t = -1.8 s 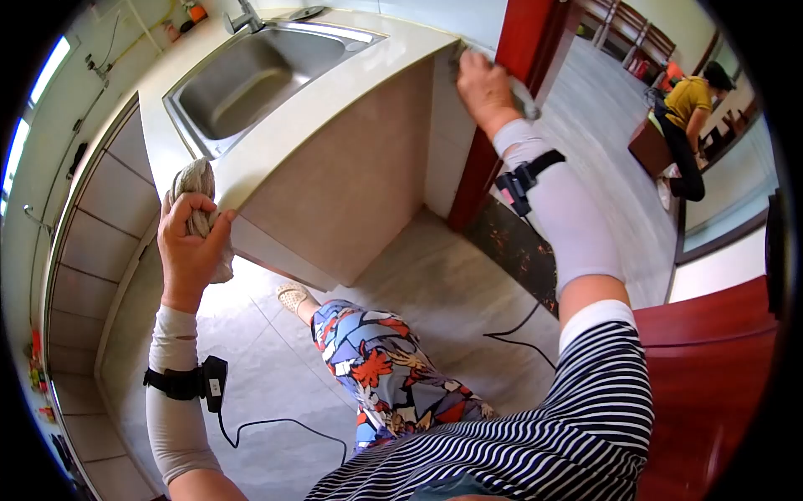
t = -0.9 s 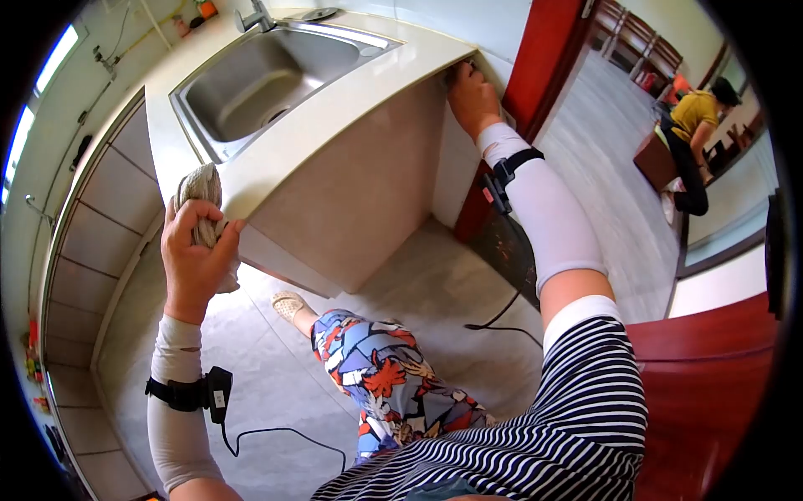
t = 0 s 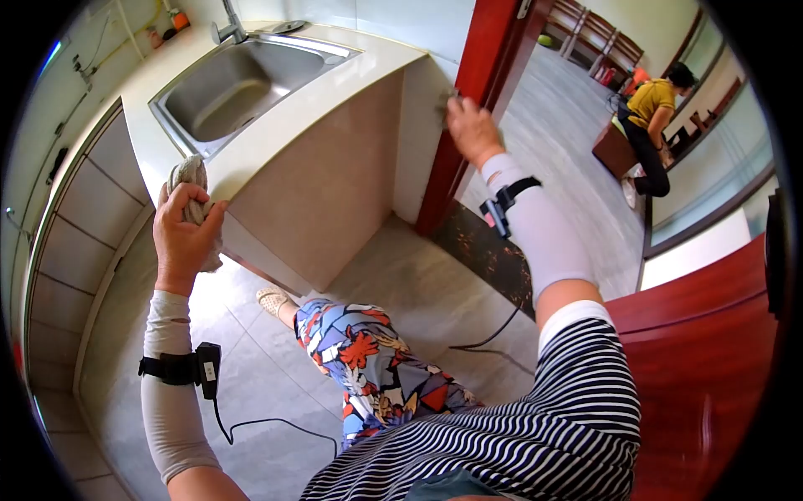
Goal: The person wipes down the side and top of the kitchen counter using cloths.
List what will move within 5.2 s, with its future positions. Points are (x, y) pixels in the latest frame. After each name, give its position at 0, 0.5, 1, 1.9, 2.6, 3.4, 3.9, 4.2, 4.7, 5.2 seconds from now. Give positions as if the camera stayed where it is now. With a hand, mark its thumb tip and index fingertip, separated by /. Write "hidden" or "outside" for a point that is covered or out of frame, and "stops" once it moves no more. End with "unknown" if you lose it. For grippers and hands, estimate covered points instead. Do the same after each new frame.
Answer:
beige cleaning cloth: (192, 195) (195, 187) (195, 190) (205, 180) (200, 186) (210, 179) (217, 176) (215, 176) (218, 173) (222, 172)
grey-green cleaning cloth: (450, 108) (458, 212) (472, 259) (415, 197) (375, 191) (384, 151) (322, 197) (358, 120) (344, 203) (353, 169)
left hand: (218, 206)/(200, 202) (220, 201)/(202, 198) (220, 198)/(202, 196) (232, 192)/(214, 190) (222, 200)/(208, 198) (235, 191)/(220, 190) (243, 184)/(226, 184) (241, 184)/(225, 184) (242, 182)/(227, 182) (245, 181)/(230, 180)
right hand: (453, 118)/(452, 109) (466, 226)/(464, 214) (474, 239)/(471, 244) (422, 171)/(416, 171) (377, 197)/(380, 195) (383, 151)/(382, 154) (320, 203)/(331, 202) (354, 124)/(366, 120) (340, 201)/(351, 202) (354, 158)/(364, 160)

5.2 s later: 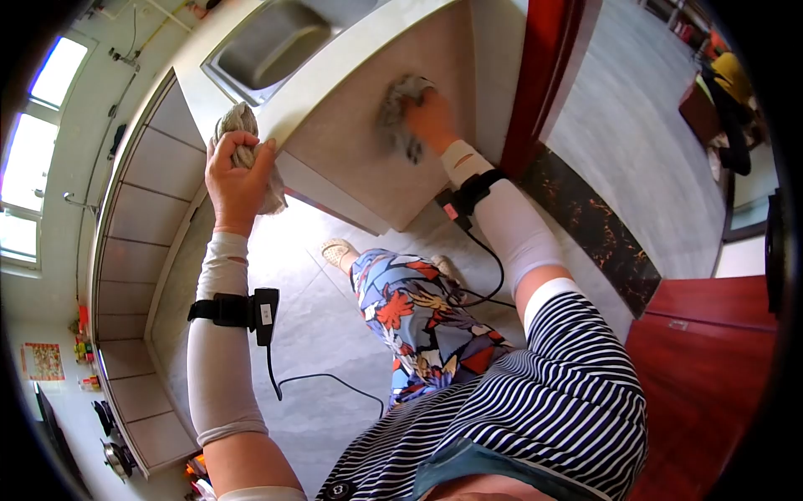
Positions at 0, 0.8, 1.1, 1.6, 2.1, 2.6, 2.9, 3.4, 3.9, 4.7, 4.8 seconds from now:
beige cleaning cloth: (242, 140) (244, 140) (242, 142) (246, 141) (255, 139) (286, 130) (289, 134) (273, 143) (263, 149) (249, 151) (247, 152)
grey-green cleaning cloth: (404, 110) (344, 129) (397, 138) (313, 174) (362, 204) (347, 178) (383, 213) (405, 233) (429, 200) (436, 200) (421, 217)
left hand: (268, 144)/(253, 146) (270, 140)/(256, 143) (268, 143)/(254, 145) (271, 142)/(258, 144) (277, 137)/(265, 136) (309, 123)/(295, 124) (312, 127)/(299, 126) (296, 139)/(283, 139) (281, 148)/(273, 146) (262, 154)/(253, 154) (260, 156)/(250, 154)
right hand: (404, 99)/(416, 100) (342, 126)/(359, 123) (391, 142)/(404, 144) (315, 183)/(327, 173) (371, 208)/(372, 203) (357, 189)/(357, 182) (389, 217)/(390, 214) (408, 236)/(407, 232) (432, 205)/(435, 190) (427, 215)/(433, 204) (417, 231)/(421, 220)

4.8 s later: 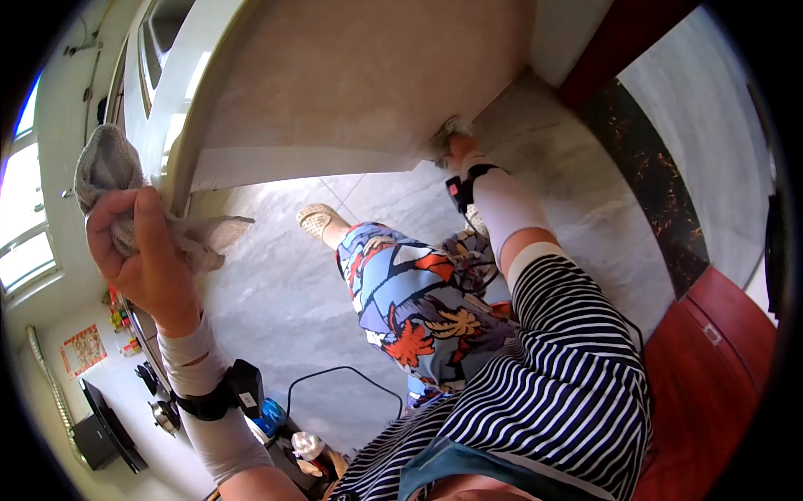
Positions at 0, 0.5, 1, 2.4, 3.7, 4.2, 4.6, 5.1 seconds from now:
beige cleaning cloth: (123, 203) (119, 209) (117, 213) (120, 231) (91, 264) (82, 272) (94, 263) (126, 251)
grey-green cleaning cloth: (448, 138) (487, 108) (446, 156) outside (601, 189) hidden hidden (561, 6)
left hand: (143, 195)/(130, 199) (133, 216)/(121, 214) (127, 225)/(121, 220) (138, 224)/(134, 227) (106, 251)/(99, 254) (95, 271)/(88, 259) (101, 249)/(90, 244) (144, 235)/(127, 226)
right hand: (443, 157)/(448, 142) (470, 136)/(482, 122) (441, 174)/(447, 164) outside (617, 173)/(605, 163) unknown

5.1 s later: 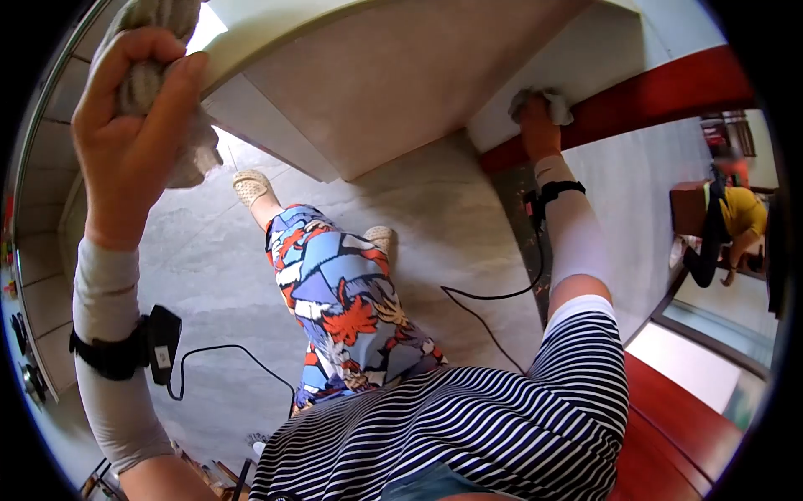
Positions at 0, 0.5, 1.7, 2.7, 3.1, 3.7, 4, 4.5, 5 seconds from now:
beige cleaning cloth: (153, 78) (133, 123) (137, 72) hidden hidden hidden hidden hidden hidden
grey-green cleaning cloth: (537, 104) (496, 138) (589, 58) hidden (695, 71) hidden hidden (690, 87) outside
left hand: (189, 75)/(180, 53) (154, 143)/(158, 124) (174, 81)/(158, 78) (140, 33)/(120, 34) (111, 50)/(90, 52) (112, 52)/(92, 54) (126, 48)/(106, 46) (145, 26)/(123, 25) (126, 49)/(110, 48)
right hand: (526, 113)/(525, 103) (491, 149)/(491, 136) (576, 71)/(576, 69) unknown

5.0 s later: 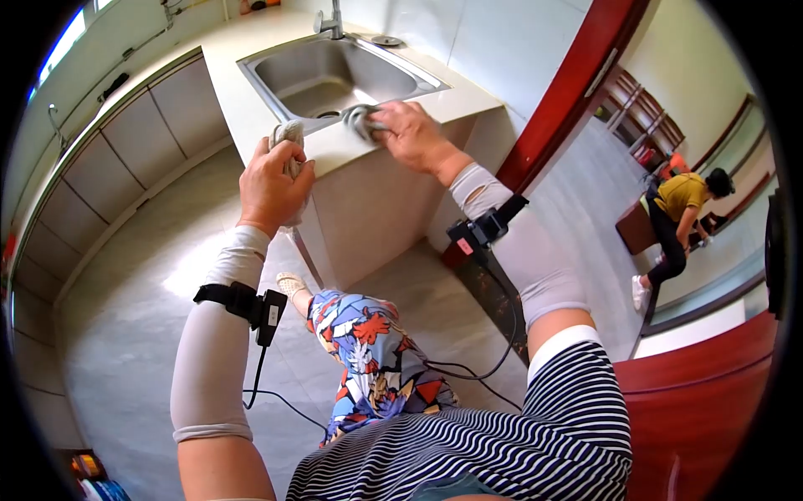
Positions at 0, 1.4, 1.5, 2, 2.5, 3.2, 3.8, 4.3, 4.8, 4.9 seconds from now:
grey-green cleaning cloth: (363, 123) (355, 126) (341, 115) (387, 119) (342, 137) (422, 95) (416, 110) (466, 94) (356, 132) (319, 143)
right hand: (380, 135)/(372, 117) (364, 129)/(363, 121) (344, 99)/(341, 99) (407, 72)/(403, 79) (329, 138)/(346, 106) (441, 72)/(434, 65) (419, 118)/(422, 102) (468, 91)/(477, 91) (357, 133)/(369, 126) (325, 155)/(330, 140)

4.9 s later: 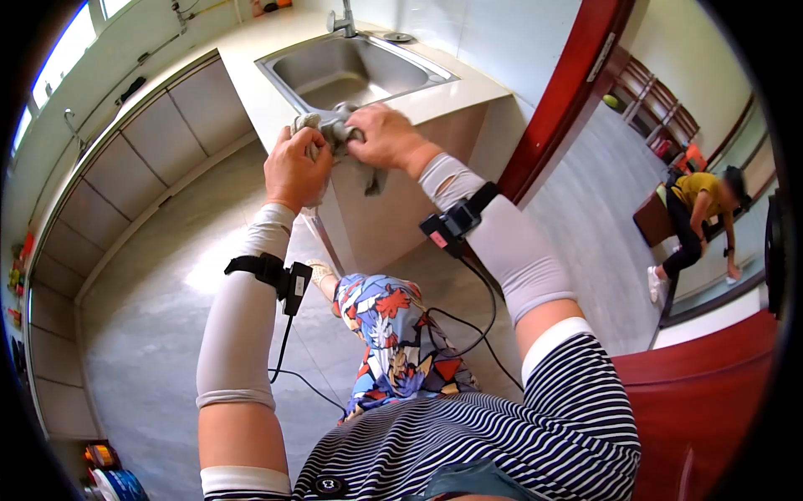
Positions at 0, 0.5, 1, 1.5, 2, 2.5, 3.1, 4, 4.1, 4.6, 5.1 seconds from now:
grey-green cleaning cloth: (343, 130) (356, 145) (488, 114) (514, 76) (532, 101) (498, 70) (546, 111) (511, 107) (517, 115) (506, 105) (503, 107)
right hand: (349, 141)/(353, 128) (362, 161)/(364, 138) (495, 107)/(494, 103) (510, 93)/(510, 88) (532, 110)/(532, 107) (497, 81)/(496, 79) (554, 115)/(545, 96) (508, 94)/(508, 95) (515, 99)/(517, 99) (504, 90)/(505, 90) (506, 90)/(507, 91)

